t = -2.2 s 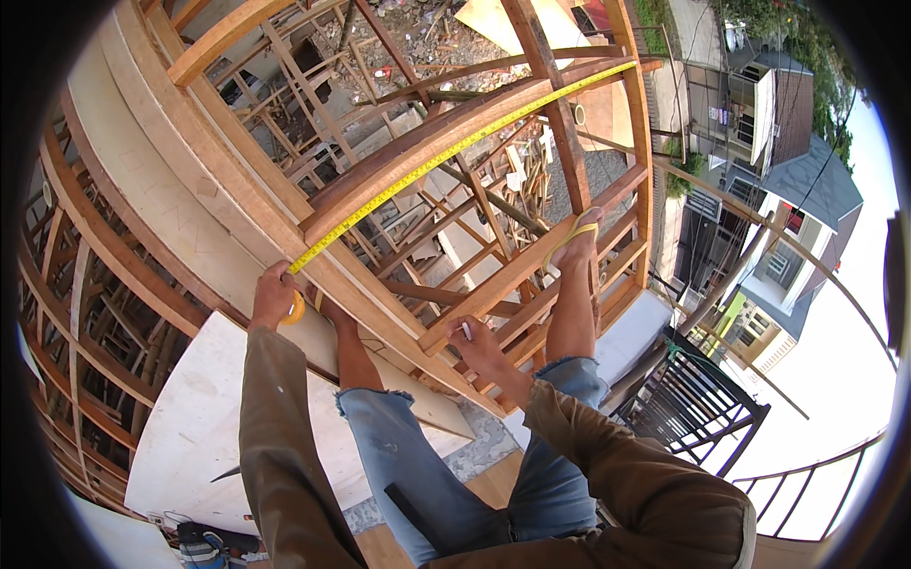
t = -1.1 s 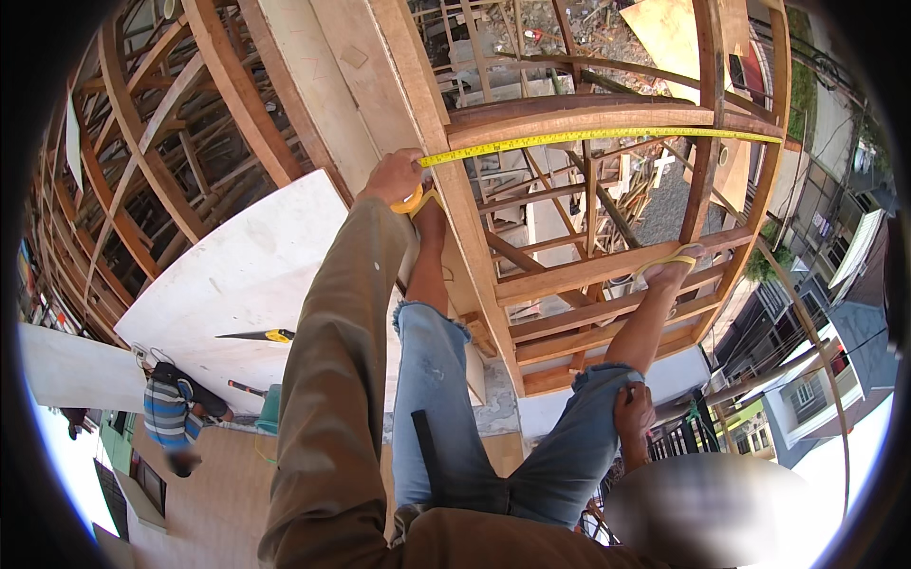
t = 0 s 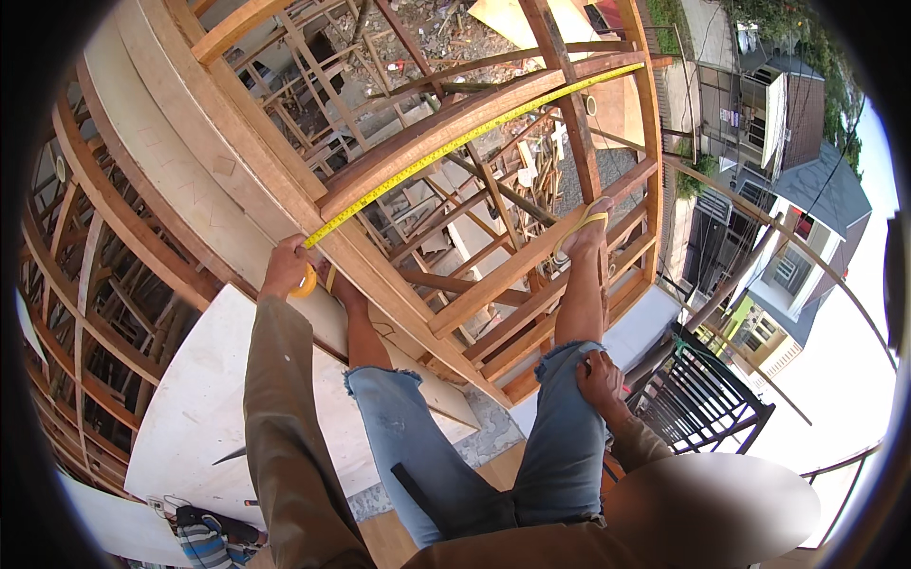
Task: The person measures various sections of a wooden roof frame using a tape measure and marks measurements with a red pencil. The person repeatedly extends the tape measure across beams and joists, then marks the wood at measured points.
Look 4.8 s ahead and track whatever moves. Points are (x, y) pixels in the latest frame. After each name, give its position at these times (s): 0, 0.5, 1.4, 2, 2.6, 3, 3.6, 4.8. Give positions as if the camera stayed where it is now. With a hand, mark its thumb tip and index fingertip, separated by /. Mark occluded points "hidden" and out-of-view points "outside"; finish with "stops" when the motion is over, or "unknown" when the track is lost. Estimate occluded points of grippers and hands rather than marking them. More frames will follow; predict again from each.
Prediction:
yellow tape measure: (305, 280) (363, 331) (324, 558) (358, 530) (410, 548) (441, 506) (412, 446) (411, 373)
red pencil with white end: hidden hidden hidden hidden hidden hidden (583, 520) (507, 315)
left hand: (304, 244)/(311, 246) (360, 304)/(362, 290) (343, 535)/(348, 527) (399, 499)/(397, 498) (467, 514)/(456, 506) (497, 476)/(487, 472) (447, 419)/(444, 421) (415, 350)/(414, 357)
right hand: (584, 367)/(590, 360) (616, 333)/(624, 329) (616, 438)/(619, 432) (509, 480)/(506, 474) (481, 494)/(479, 489) (487, 508)/(484, 505) (584, 517)/(582, 512) (511, 280)/(508, 284)

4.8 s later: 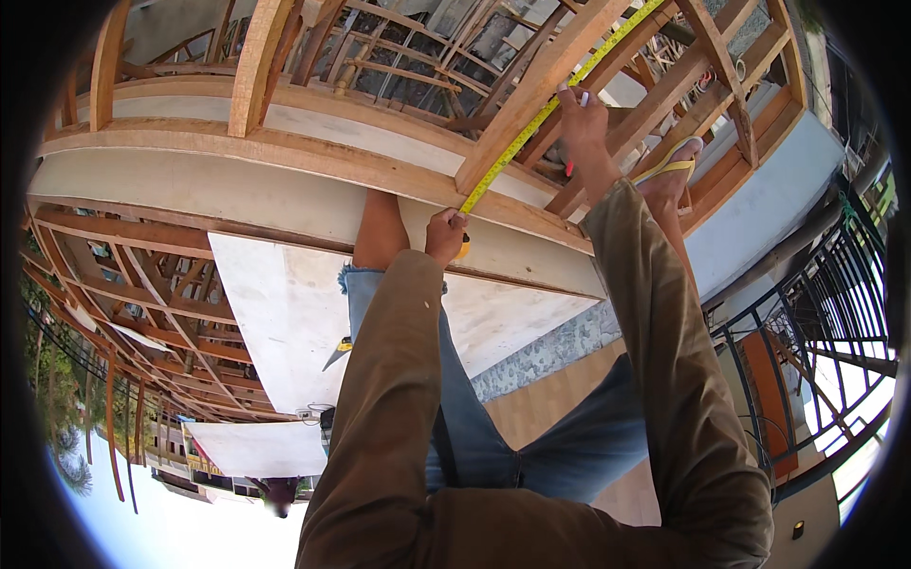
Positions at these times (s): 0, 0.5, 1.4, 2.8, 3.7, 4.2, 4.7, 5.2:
yellow tape measure: (463, 246) (461, 245) (456, 250) (452, 251) (447, 288) (451, 293) (455, 337) (320, 359)
red pencil with white end: (575, 142) (576, 126) (573, 117) (581, 99) (596, 102) (599, 98) (600, 144) (511, 317)
left hand: (462, 215)/(465, 224) (459, 216)/(463, 225) (454, 220)/(459, 227) (450, 221)/(455, 229) (447, 254)/(452, 265) (453, 258)/(458, 263) (472, 288)/(478, 287) (280, 312)/(307, 295)
right hand: (561, 86)/(565, 95) (566, 79)/(568, 84) (565, 80)/(563, 91) (568, 79)/(568, 94) (581, 86)/(579, 97) (587, 80)/(583, 92) (570, 127)/(573, 150) (467, 325)/(479, 304)

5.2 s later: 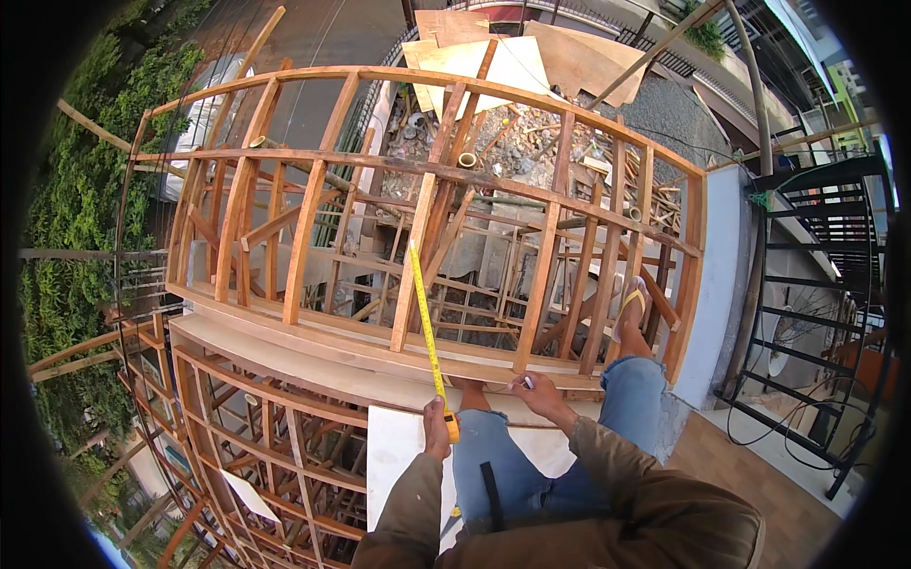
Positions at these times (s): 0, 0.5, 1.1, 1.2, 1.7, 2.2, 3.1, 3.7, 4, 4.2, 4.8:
yellow tape measure: (451, 428) (431, 463) (422, 494) (420, 494) (417, 489) (412, 493) (402, 492) (399, 488) (405, 483) (412, 469) (413, 451)
red pencil with white end: (530, 384) (506, 389) (417, 459) (413, 463) (406, 459) (402, 466) (404, 462) (393, 482) (393, 480) (407, 456) (402, 442)
left hand: (436, 398)/(446, 401) (421, 439)/(428, 441) (407, 470)/(418, 464) (406, 471)/(416, 466) (395, 463)/(406, 455) (391, 468)/(401, 460) (367, 472)/(384, 458) (381, 459)/(391, 456) (386, 455)/(396, 449) (379, 452)/(395, 434) (398, 469)/(407, 453)
right hand: (510, 386)/(517, 386) (500, 399)/(498, 389) (429, 464)/(399, 447) (425, 469)/(397, 452) (423, 466)/(419, 453) (413, 478)/(410, 462) (417, 472)/(412, 463) (392, 528)/(394, 471) (398, 522)/(393, 471) (414, 483)/(414, 459) (419, 464)/(407, 443)

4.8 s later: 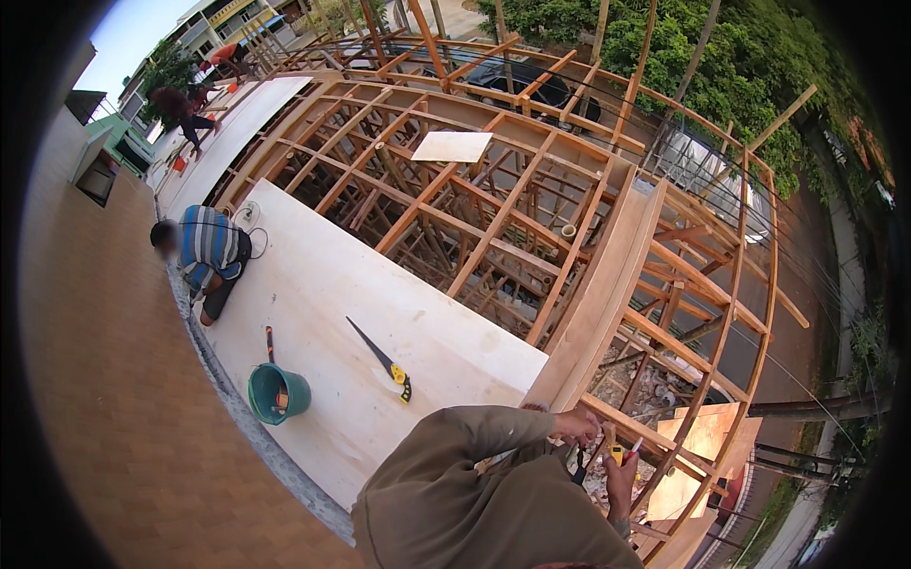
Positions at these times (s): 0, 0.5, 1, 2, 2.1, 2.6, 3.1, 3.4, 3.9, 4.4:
yellow tape measure: (618, 455) (620, 481) (613, 491) (598, 508) (603, 503) (622, 450) (579, 438) (579, 439) (589, 443) (602, 457)
red pencil with white end: (631, 454) hidden hidden (614, 508) (618, 505) (635, 456) (627, 446) (609, 441) (616, 444) (626, 429)
left hand: (598, 434)/(594, 437) (577, 471)/(570, 465) (524, 456)/(527, 447) (507, 461)/(510, 451) (509, 449)/(509, 444) (635, 423)/(637, 438) (608, 431)/(606, 436) (611, 433)/(607, 436) (616, 440)/(617, 440) (632, 443)/(635, 450)
right hand: (608, 456)/(621, 452) (604, 478)/(618, 479) (598, 508)/(610, 512) (593, 506)/(604, 513) (598, 500)/(610, 507) (601, 454)/(631, 454) (619, 449)/(622, 450) (608, 453)/(608, 445) (614, 453)/(616, 445) (609, 456)/(619, 447)

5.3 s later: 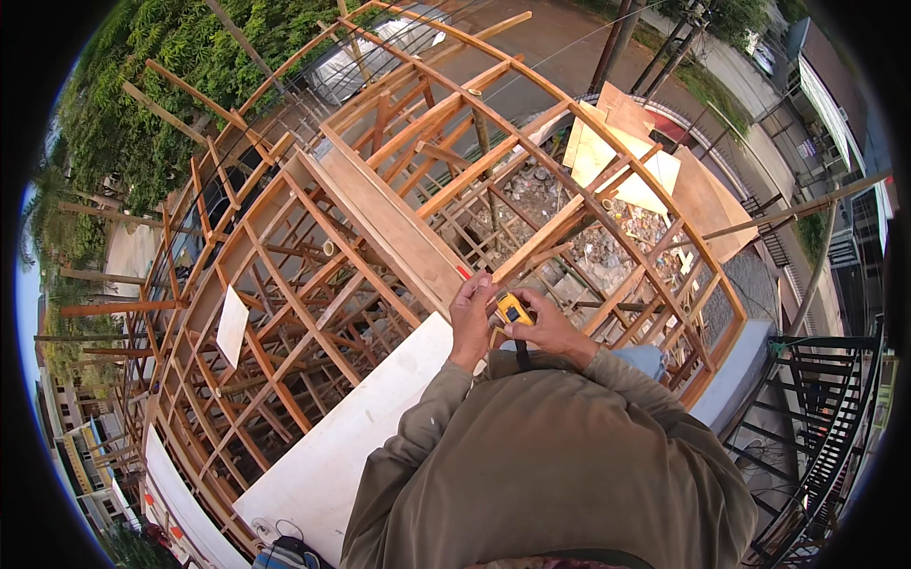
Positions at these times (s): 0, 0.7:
red pencil with white end: (465, 275) (496, 271)
left hand: (478, 280)/(485, 273) (493, 309)/(484, 299)

